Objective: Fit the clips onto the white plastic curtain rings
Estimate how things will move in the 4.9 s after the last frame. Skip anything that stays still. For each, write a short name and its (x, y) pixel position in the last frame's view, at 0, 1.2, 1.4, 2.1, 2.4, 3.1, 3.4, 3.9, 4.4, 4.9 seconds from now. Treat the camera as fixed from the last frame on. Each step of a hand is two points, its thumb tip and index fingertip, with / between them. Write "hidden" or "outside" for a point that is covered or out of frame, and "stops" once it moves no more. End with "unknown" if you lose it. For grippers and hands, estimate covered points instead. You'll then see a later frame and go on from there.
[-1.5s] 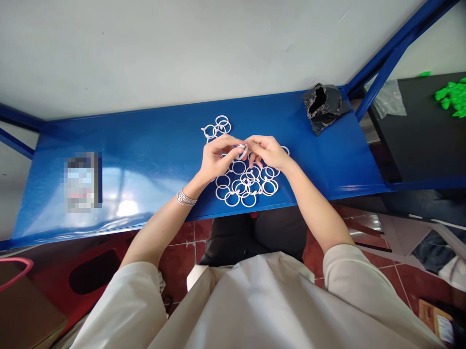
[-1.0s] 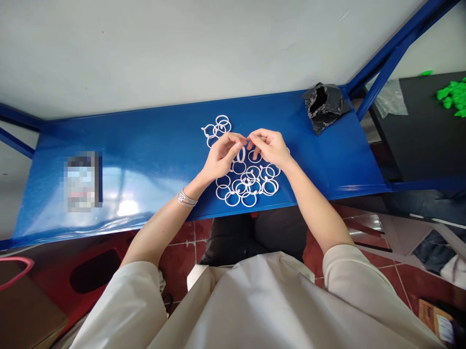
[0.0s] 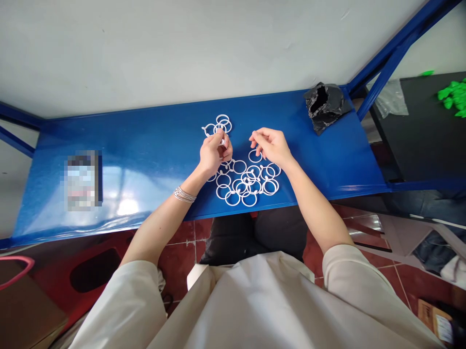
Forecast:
white plastic curtain ring: (222, 144) (208, 131) (209, 130) hidden hidden (208, 131) stops
white plastic curtain ring: (255, 155) (255, 155) (255, 155) (254, 156) (250, 153) (242, 148) stops
left hand: (224, 117)/(223, 144) (213, 122)/(210, 128) (211, 125)/(209, 127) (209, 123)/(203, 127) (227, 130)/(221, 129) (246, 146)/(241, 159) (246, 145)/(240, 158) (248, 146)/(243, 158) (248, 152)/(248, 158) (250, 161)/(243, 160)
right hand: (252, 130)/(250, 142) (250, 146)/(250, 146) (250, 146)/(249, 146) (252, 152)/(247, 148) (247, 149)/(246, 145) (240, 149)/(244, 149) (243, 149)/(244, 149) (241, 153)/(244, 153) (245, 143)/(244, 146) (246, 151)/(242, 149)

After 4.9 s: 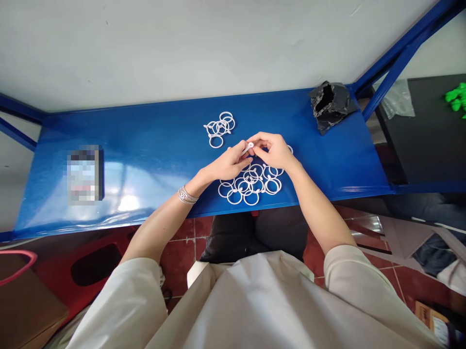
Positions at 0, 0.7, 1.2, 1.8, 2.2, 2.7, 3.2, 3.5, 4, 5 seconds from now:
white plastic curtain ring: (247, 149) (245, 155) (240, 149) (240, 148) (244, 149) (239, 143) (226, 145) (224, 145) (225, 148) hidden
left hand: (252, 160)/(246, 159) (250, 165)/(248, 159) (251, 158)/(250, 145) (247, 145)/(248, 151) (249, 147)/(250, 154) (241, 138)/(244, 145) (222, 122)/(231, 154) (223, 122)/(224, 154) (229, 128)/(225, 151) (238, 133)/(229, 156)

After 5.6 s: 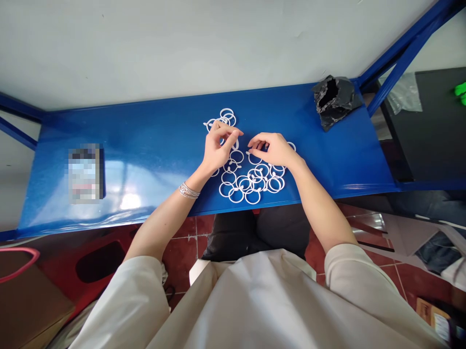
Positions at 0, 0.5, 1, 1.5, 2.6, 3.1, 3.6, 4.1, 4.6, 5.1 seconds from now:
white plastic curtain ring: (234, 142) (222, 118) (223, 125) hidden hidden hidden hidden hidden hidden hidden
white plastic curtain ring: (255, 157) (254, 158) (251, 157) (248, 147) (254, 142) (254, 147) (257, 145) (262, 141) (254, 137) (252, 140)
left hand: (239, 129)/(239, 135) (217, 126)/(218, 119) (216, 129)/(216, 126) (233, 136)/(235, 133) (250, 142)/(249, 142) (250, 139)/(247, 145) (252, 143)/(247, 149) (252, 144)/(248, 149) (250, 141)/(247, 144) (256, 151)/(251, 134)
right hand: (249, 151)/(247, 149) (251, 154)/(245, 151) (252, 150)/(249, 154) (253, 140)/(248, 143) (246, 148)/(251, 148) (254, 129)/(253, 148) (256, 122)/(256, 148) (260, 122)/(265, 143) (255, 122)/(250, 141) (249, 136)/(246, 146)

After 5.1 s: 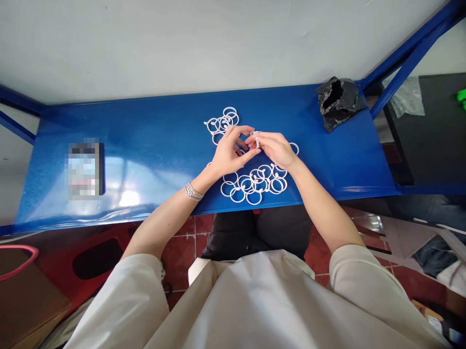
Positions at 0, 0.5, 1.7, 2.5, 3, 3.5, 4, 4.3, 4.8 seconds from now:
left hand: (259, 151)/(254, 133) (258, 148)/(254, 136) (255, 148)/(253, 141) (251, 141)/(247, 137) (249, 139)/(245, 136) (251, 142)/(250, 139) (247, 136)/(250, 135) stops
right hand: (253, 135)/(249, 145) (252, 137)/(252, 132) (256, 129)/(254, 133) (251, 140)/(254, 128) (245, 154)/(247, 131) (247, 155)/(247, 134) (249, 150)/(246, 124) (249, 145)/(249, 129) (251, 143)/(250, 136)

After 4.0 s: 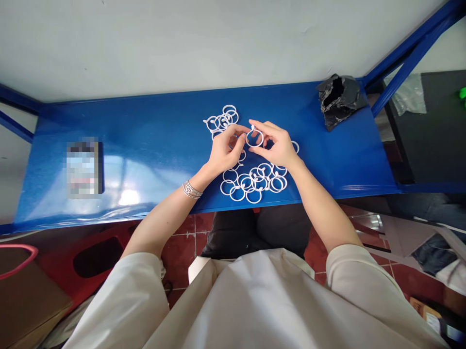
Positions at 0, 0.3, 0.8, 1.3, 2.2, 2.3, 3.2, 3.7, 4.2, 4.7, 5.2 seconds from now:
white plastic curtain ring: (255, 138) (255, 134) (259, 132) (247, 133) (252, 147) (252, 148) (249, 140) (254, 143) (256, 139) (254, 133) (252, 142)
left hand: (247, 134)/(250, 133) (246, 135)/(247, 132) (247, 133)/(247, 131) (253, 140)/(250, 142) (254, 142)/(251, 136) (255, 143)/(252, 137) (249, 140)/(246, 137) (252, 138)/(246, 141) (251, 135)/(247, 149) (251, 139)/(248, 138) (250, 136)/(247, 137)
right hand: (249, 148)/(245, 122) (249, 143)/(249, 127) (250, 141)/(250, 134) (250, 145)/(249, 138) (252, 134)/(257, 145) (250, 136)/(256, 148) (249, 141)/(247, 140) (248, 145)/(249, 147) (248, 146)/(249, 145) (249, 149)/(247, 140) (249, 149)/(246, 141)

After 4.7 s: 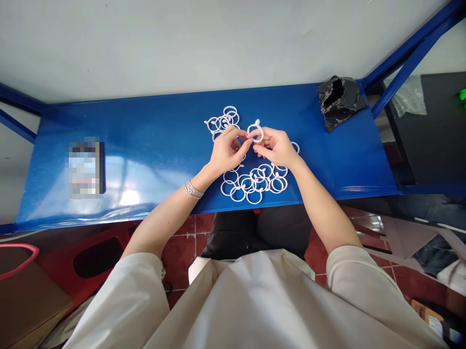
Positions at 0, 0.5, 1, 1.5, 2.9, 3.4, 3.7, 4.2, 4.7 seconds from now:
white plastic curtain ring: (255, 134) (252, 142) (256, 134) (255, 136) (227, 127) hidden hidden hidden hidden
white plastic curtain ring: (293, 148) (293, 148) (293, 148) (293, 148) (293, 148) (293, 148) (293, 148) (293, 148) (283, 148)
white plastic curtain ring: hidden hidden hidden hidden (239, 155) (239, 155) (241, 159) (246, 167) (246, 167)
left hand: (252, 140)/(248, 139) (250, 137)/(247, 138) (253, 140)/(251, 141) (253, 145)/(255, 136) (228, 134)/(227, 127) (237, 141)/(232, 139) (243, 156)/(239, 154) (243, 155)/(231, 153) (218, 153)/(218, 156)

